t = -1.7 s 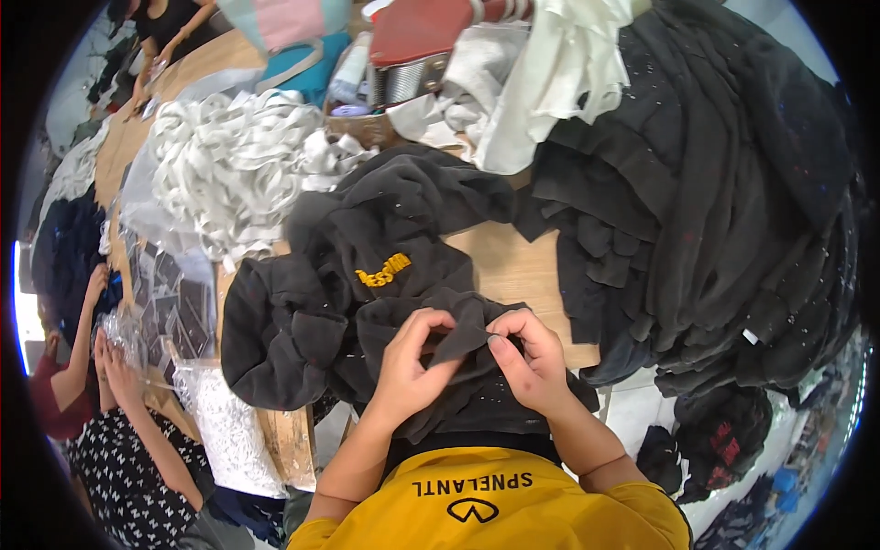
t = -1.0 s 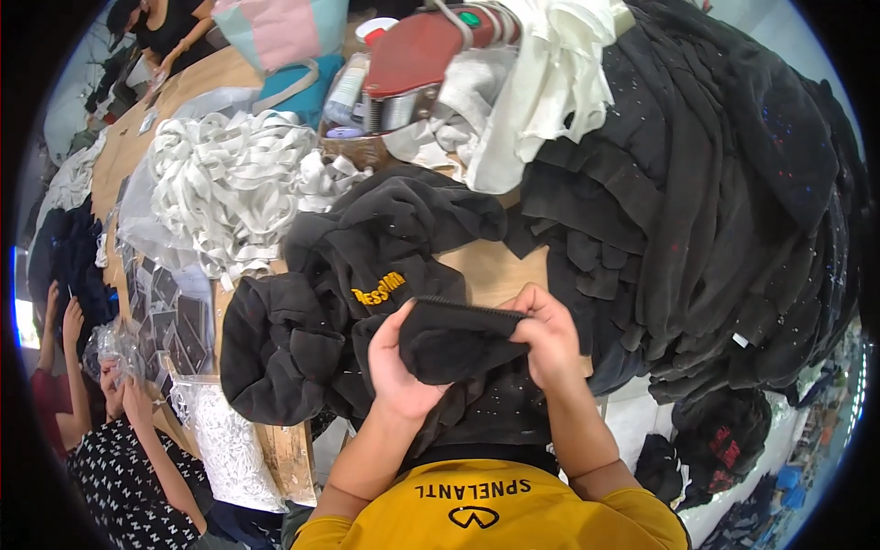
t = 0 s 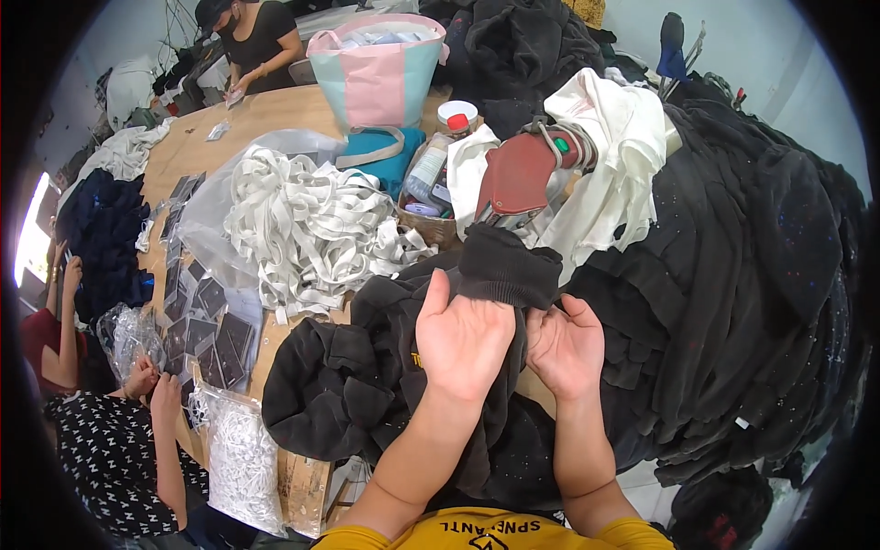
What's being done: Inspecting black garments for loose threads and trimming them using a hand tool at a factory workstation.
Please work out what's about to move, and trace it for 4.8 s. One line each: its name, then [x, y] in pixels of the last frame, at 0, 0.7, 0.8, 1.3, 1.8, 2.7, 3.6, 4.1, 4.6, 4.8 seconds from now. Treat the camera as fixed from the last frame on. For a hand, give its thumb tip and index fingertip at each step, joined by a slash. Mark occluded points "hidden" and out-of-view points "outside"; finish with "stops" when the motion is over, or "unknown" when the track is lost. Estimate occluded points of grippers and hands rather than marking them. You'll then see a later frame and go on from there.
black speckled hoodie with yellow lettering: [419, 364] [420, 376] [422, 379] [403, 394] [416, 379] [428, 376] [437, 387] [445, 388] [460, 381] [449, 357]
left hand: [437, 270]/[487, 237] [442, 285]/[496, 254] [441, 277]/[497, 248] [379, 323]/[443, 260] [391, 386]/[476, 279] [439, 376]/[514, 289] [304, 401]/[284, 373] [446, 485]/[451, 463] [311, 317]/[323, 326] [368, 297]/[365, 285]
right hand: [567, 299]/[547, 277] [585, 304]/[554, 294] [585, 302]/[553, 291] [585, 303]/[585, 268] [576, 243]/[552, 231] [550, 303]/[532, 291] [634, 372]/[651, 349] [560, 487]/[574, 481] [648, 383]/[631, 371] [625, 393]/[619, 376]

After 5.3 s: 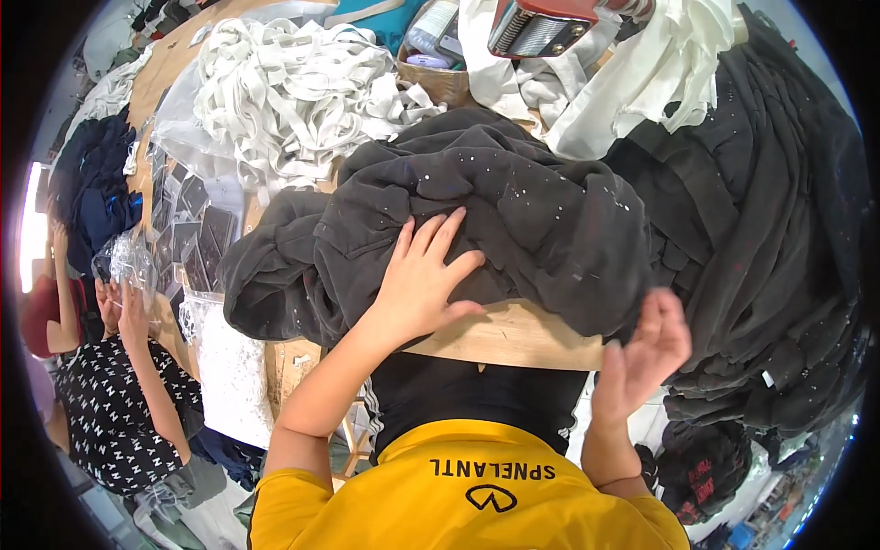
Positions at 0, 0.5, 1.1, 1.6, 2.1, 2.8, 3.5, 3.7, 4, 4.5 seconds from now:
black speckled hoodie with yellow lettering: [461, 220] [448, 233] [437, 238] [433, 235] [433, 226] [452, 187] [462, 188] [466, 189] [464, 200] [452, 225]
left hand: [476, 298]/[474, 258] [408, 331]/[410, 322] [420, 329]/[397, 349] [404, 309]/[380, 312] [390, 266]/[371, 231] [445, 148]/[410, 105] [503, 172]/[424, 134] [511, 172]/[434, 137] [518, 180]/[450, 145] [428, 354]/[448, 310]
right hand: [595, 340]/[651, 310] [475, 380]/[466, 322] [465, 356]/[470, 325] [540, 342]/[523, 361] [589, 370]/[560, 376] [555, 125]/[561, 111] [614, 66]/[619, 54] [612, 76]/[618, 63] [624, 91]/[625, 77] [622, 373]/[621, 371]

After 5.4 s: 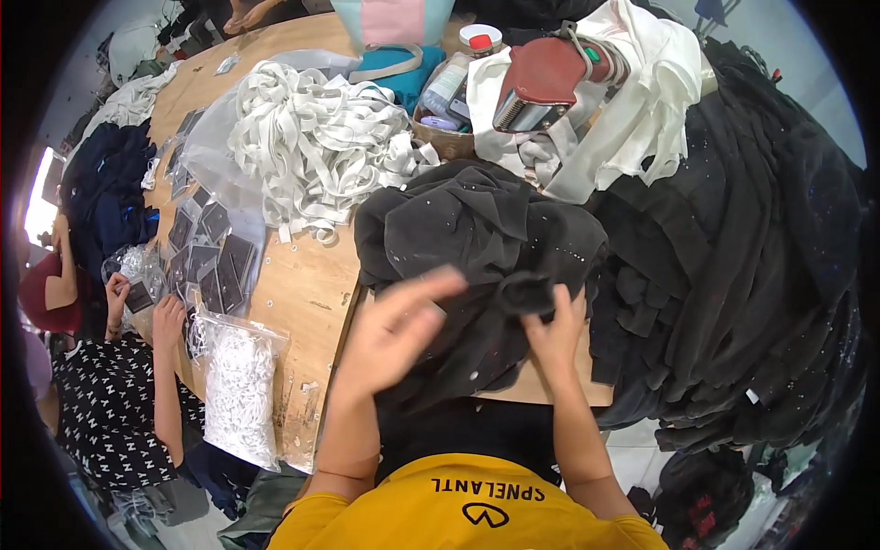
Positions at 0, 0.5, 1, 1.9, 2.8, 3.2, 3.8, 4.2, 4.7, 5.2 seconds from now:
black speckled hoodie with yellow lettering: [474, 268] [501, 319] [574, 298] [531, 306] hidden hidden outside hidden hidden hidden
black speckled hoodie with yellow lettering: hidden hidden hidden hidden hidden hidden [807, 232] [816, 234] [814, 259] [802, 260]
left hand: [430, 312]/[445, 283] [414, 241]/[422, 229] [553, 417]/[591, 395] [437, 346]/[430, 299] [500, 154]/[504, 142] [498, 150]/[499, 136] [441, 163]/[440, 152] [431, 265]/[434, 258] [433, 266]/[435, 267] [435, 268]/[438, 268]
right hand: [523, 312]/[549, 284] [620, 361]/[600, 347] [627, 352]/[599, 315] [624, 312]/[624, 291] unknown

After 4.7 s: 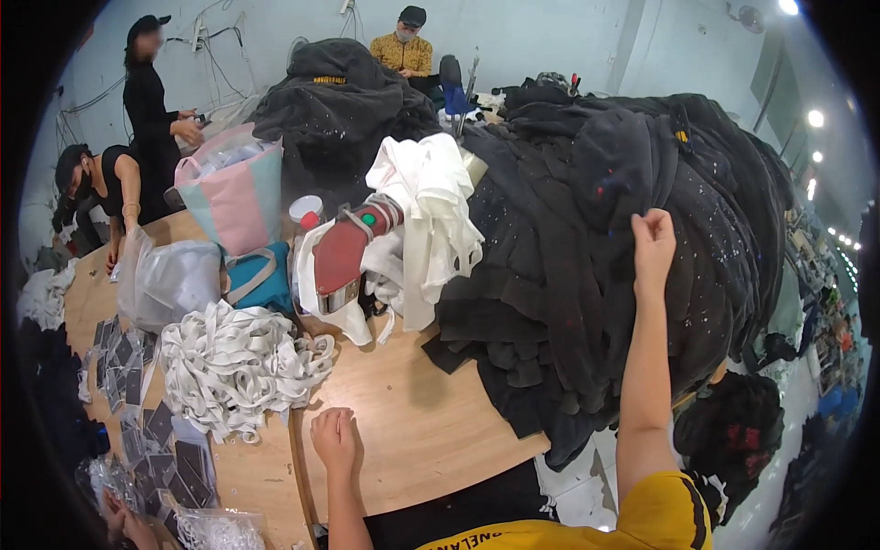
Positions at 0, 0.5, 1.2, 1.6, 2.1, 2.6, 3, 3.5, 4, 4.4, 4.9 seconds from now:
black speckled hoodie with yellow lettering: [646, 220] [637, 229] [642, 205] [627, 211] [534, 394] [403, 455] [400, 459] [429, 453] [419, 454] [425, 447] [428, 457]
left hand: [344, 415]/[346, 414] [346, 415]/[349, 415] [349, 412]/[351, 414] [350, 409]/[353, 411] [423, 383]/[439, 377] [293, 433]/[294, 417] [307, 453]/[304, 444] [412, 410]/[413, 431] [397, 422]/[370, 398] [408, 475]/[392, 453] [420, 462]/[406, 444]
right hand: [631, 218]/[640, 226] [571, 283]/[572, 275] [703, 208]/[726, 203] [676, 241]/[685, 241] outside outside [450, 427]/[452, 404] [428, 435]/[421, 371] [441, 472]/[437, 455] [444, 457]/[418, 440] [432, 462]/[424, 441]

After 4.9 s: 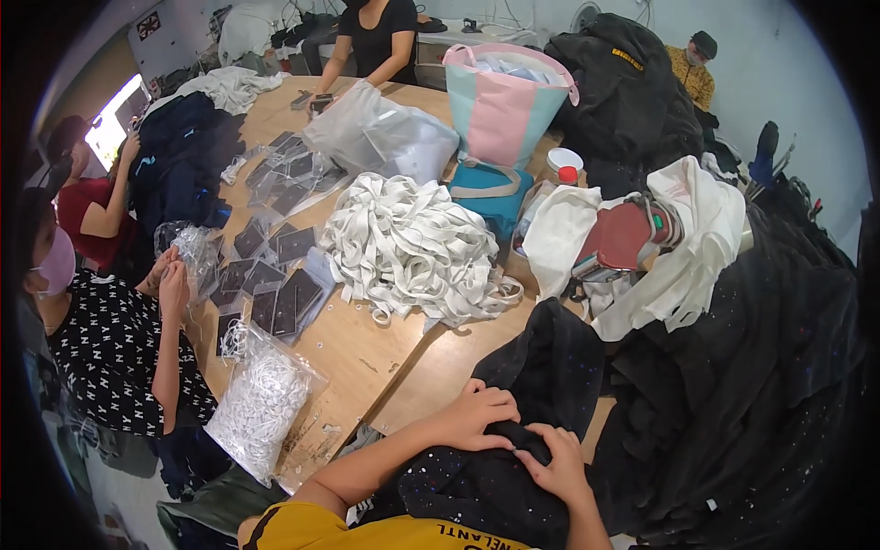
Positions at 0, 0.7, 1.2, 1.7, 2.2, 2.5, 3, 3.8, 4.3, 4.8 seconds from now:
black speckled hoodie with yellow lettering: [509, 447] [506, 430] [515, 412] [518, 418] [513, 420] [510, 419] [508, 412] stops
left hand: [506, 449]/[511, 426] [495, 404]/[502, 393] [238, 350]/[222, 331] [251, 266]/[237, 245] [288, 128]/[274, 102] [286, 131]/[274, 104] [289, 120]/[277, 96] [494, 446]/[512, 419] [496, 450]/[504, 428] unknown
right hand: [516, 457]/[527, 435] [524, 438]/[538, 425] [526, 423]/[536, 409] [526, 426]/[539, 410] [529, 425]/[539, 412] [530, 426]/[537, 413] [533, 421]/[538, 407] [516, 444]/[519, 427] stops

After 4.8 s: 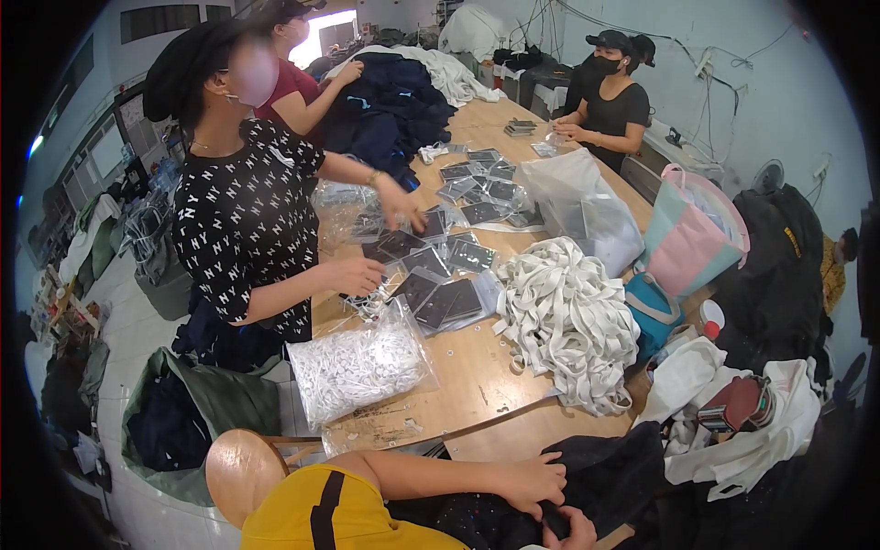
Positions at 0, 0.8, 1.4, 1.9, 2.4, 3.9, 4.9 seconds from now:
black speckled hoodie with yellow lettering: [564, 495] [564, 496] [566, 517] [575, 533] [608, 488] [600, 508] [538, 499]
right hand: [549, 523]/[562, 509] [549, 525]/[562, 510] [574, 539]/[587, 523] [648, 534]/[667, 522] [656, 495]/[675, 480] [642, 522]/[655, 524] outside

